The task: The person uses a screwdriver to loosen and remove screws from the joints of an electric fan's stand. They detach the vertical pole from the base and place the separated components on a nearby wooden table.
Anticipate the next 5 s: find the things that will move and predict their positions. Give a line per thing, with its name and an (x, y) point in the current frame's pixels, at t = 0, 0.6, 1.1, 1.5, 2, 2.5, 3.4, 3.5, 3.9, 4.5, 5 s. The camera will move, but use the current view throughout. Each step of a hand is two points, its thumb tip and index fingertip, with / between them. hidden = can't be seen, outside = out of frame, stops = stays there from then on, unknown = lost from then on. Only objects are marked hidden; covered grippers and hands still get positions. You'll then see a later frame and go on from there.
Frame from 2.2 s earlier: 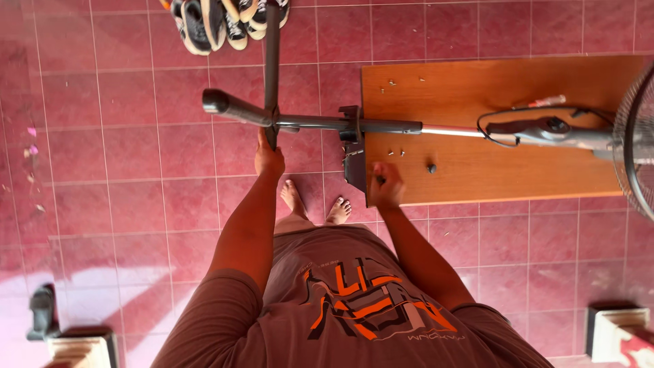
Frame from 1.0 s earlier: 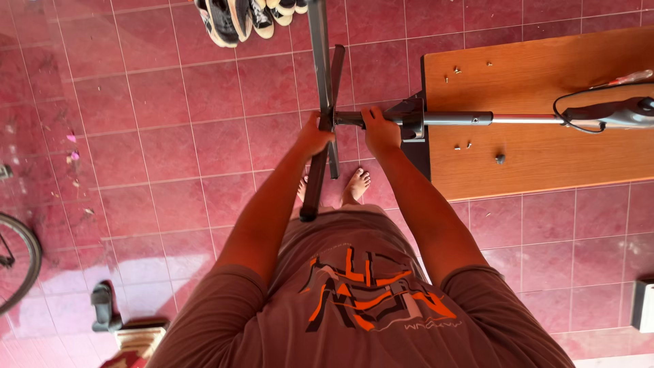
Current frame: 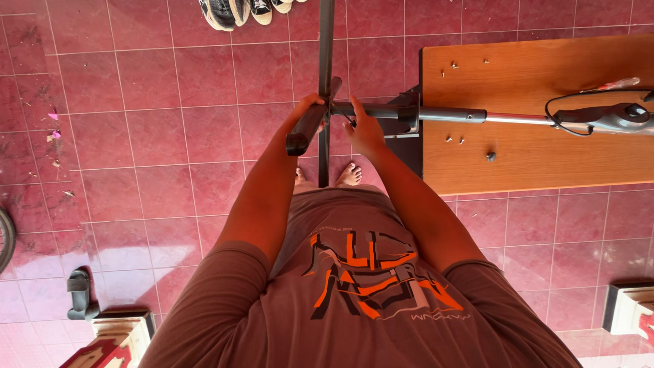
black-handled screwdriver: (350, 122) (330, 156) (326, 164) (326, 164) (351, 143) (353, 123) (351, 122) stops
left hand: (321, 99)/(326, 109) (322, 88)/(325, 101) (314, 97)/(317, 100) (330, 128)/(322, 108) stops
right hand: (345, 124)/(352, 95) (316, 161)/(331, 151) (310, 173)/(322, 164) (309, 174)/(320, 166) (348, 147)/(350, 144) (354, 127)/(350, 118) stops

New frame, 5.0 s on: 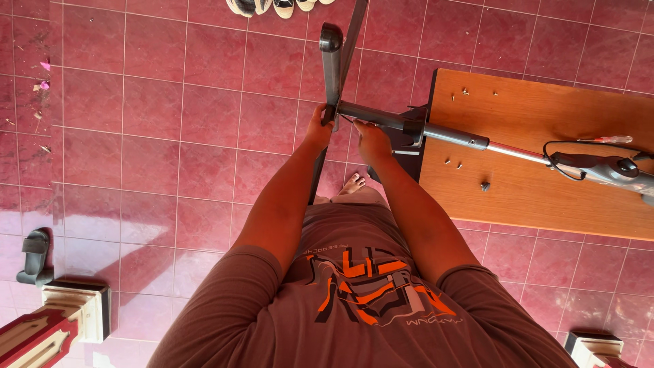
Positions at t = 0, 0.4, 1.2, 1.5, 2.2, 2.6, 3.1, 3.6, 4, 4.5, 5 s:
left hand: (332, 125)/(327, 106) (332, 124)/(328, 105) (331, 125)/(326, 104) (332, 125)/(326, 104) (331, 130)/(325, 108) (333, 126)/(333, 112) (329, 114)/(331, 109) (332, 108)/(336, 107) (331, 120)/(331, 106) (330, 126)/(335, 103) (337, 117)/(336, 103)
right hand: (361, 133)/(354, 121) (361, 134)/(355, 121) (366, 133)/(365, 122) (366, 131)/(366, 120) (365, 132)/(364, 122) (367, 132)/(367, 121) (367, 134)/(366, 128) (367, 136)/(365, 123) (368, 134)/(367, 122) (368, 134)/(368, 122) (367, 133)/(366, 129)

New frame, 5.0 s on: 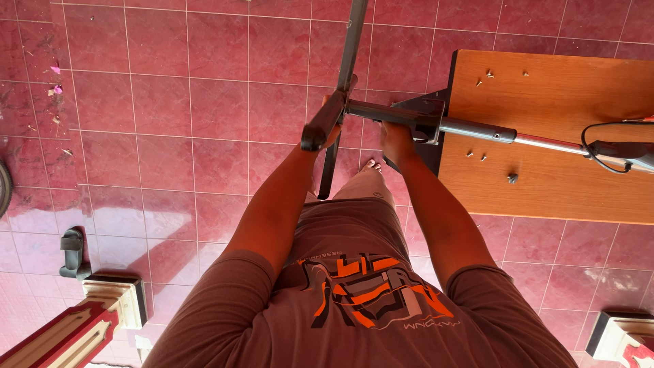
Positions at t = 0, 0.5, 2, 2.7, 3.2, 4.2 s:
left hand: (347, 111)/(345, 96) (342, 110)/(349, 96) (340, 98)/(341, 99) (340, 97)/(341, 107) (342, 112)/(346, 101) (342, 108)/(350, 93)
right hand: (380, 126)/(379, 121) (384, 130)/(381, 120) (380, 122)/(378, 115) (378, 130)/(378, 120) (378, 128)/(381, 123) (392, 118)/(389, 123)

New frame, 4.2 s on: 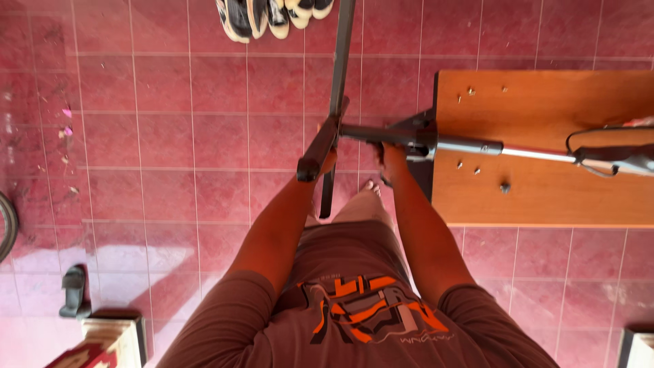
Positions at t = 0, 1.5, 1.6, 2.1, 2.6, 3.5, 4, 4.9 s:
left hand: (334, 129)/(341, 116) (340, 128)/(343, 109) (337, 130)/(342, 109) (331, 139)/(343, 112) (331, 137)/(340, 115) (328, 143)/(342, 113) stops
right hand: (384, 137)/(381, 142) (386, 133)/(387, 143) (382, 133)/(386, 148) (380, 135)/(378, 151) (374, 144)/(373, 148) (372, 151)/(373, 142) (374, 154)/(371, 140) (368, 153)/(368, 146)

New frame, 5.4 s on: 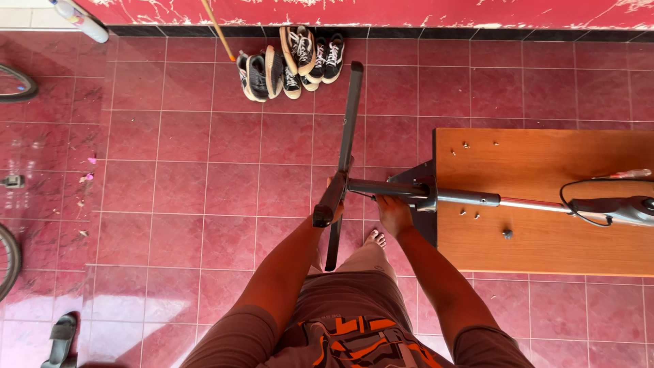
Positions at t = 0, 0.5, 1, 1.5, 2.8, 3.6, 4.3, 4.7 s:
left hand: (337, 192)/(346, 172) (345, 189)/(347, 172) (347, 181)/(345, 169) (344, 198)/(339, 185) (343, 203)/(333, 178) stops
right hand: (376, 201)/(374, 189) (378, 202)/(377, 193) (379, 205)/(376, 191) (380, 206)/(380, 191) (376, 209)/(374, 199) (375, 208)/(374, 199) (374, 212)/(374, 204) (379, 211)/(374, 198)

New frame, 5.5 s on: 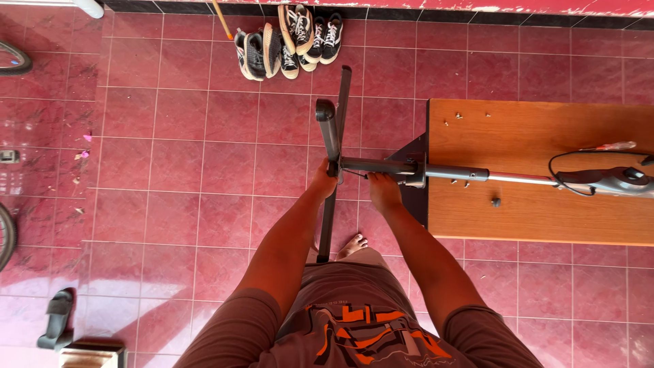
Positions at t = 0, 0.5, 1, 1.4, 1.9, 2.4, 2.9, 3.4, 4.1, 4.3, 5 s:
right hand: (371, 181)/(369, 173) (370, 184)/(366, 172) (367, 185)/(369, 178) (369, 183)/(368, 175) (372, 185)/(369, 172) (372, 185)/(368, 172) (366, 182)/(367, 175) (369, 184)/(369, 181) (368, 182)/(364, 171) (369, 180)/(368, 176) (342, 167)/(343, 169)

